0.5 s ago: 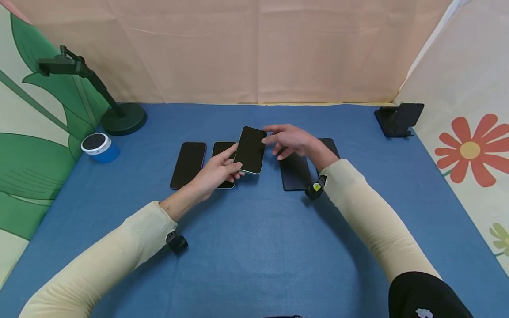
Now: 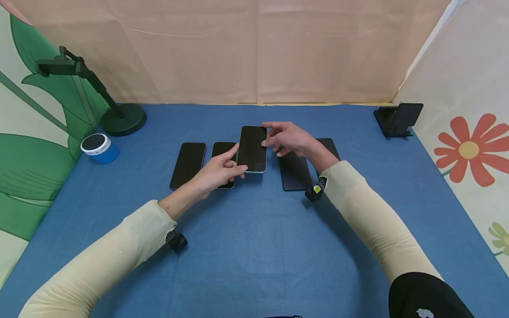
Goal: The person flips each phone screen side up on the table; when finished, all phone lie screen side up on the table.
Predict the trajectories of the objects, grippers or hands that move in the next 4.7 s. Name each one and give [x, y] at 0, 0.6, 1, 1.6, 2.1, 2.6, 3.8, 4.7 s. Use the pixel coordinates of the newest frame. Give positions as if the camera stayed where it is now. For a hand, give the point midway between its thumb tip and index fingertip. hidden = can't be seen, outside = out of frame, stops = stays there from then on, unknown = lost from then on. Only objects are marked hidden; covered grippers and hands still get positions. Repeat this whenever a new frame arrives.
small phone with light edges: [253, 148] [254, 159] [256, 160] [256, 162] stops
left hand: [240, 154] [242, 163] [244, 165] [245, 167] [245, 168] [247, 167] [249, 174] [249, 174]
right hand: [258, 133] [258, 142] [258, 145] stops

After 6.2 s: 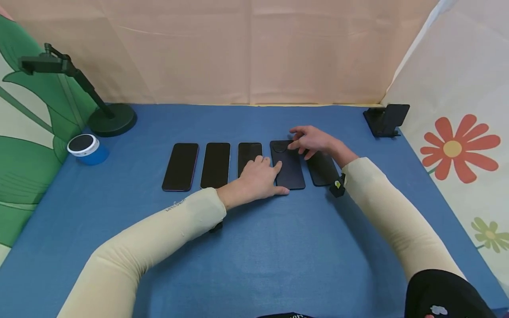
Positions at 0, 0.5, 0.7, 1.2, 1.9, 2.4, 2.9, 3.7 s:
left hand: [282, 176] [282, 176] [282, 176] [282, 176] [281, 175] [285, 173] [301, 169] [300, 169]

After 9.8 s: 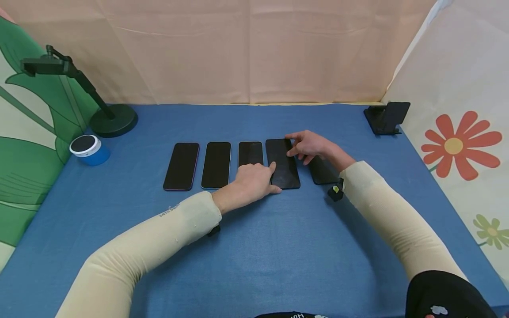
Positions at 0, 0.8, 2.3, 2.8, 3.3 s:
left hand: [275, 177] [274, 177] [302, 165] [312, 170] [313, 171]
right hand: [283, 144] [283, 144] [314, 136] stops

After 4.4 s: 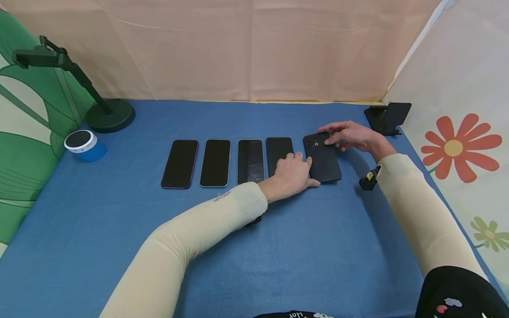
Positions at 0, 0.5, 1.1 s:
left hand: [312, 170] [312, 171] [329, 162]

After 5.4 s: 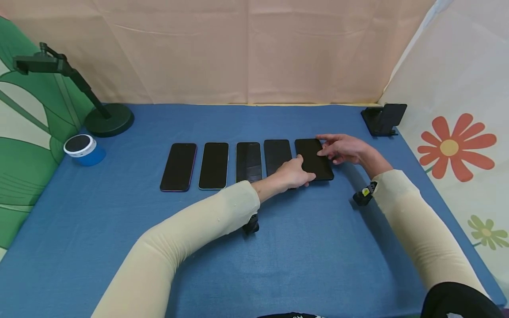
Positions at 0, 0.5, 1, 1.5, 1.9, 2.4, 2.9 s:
left hand: [304, 164] [304, 166] [308, 177] [305, 168] [307, 174] stops

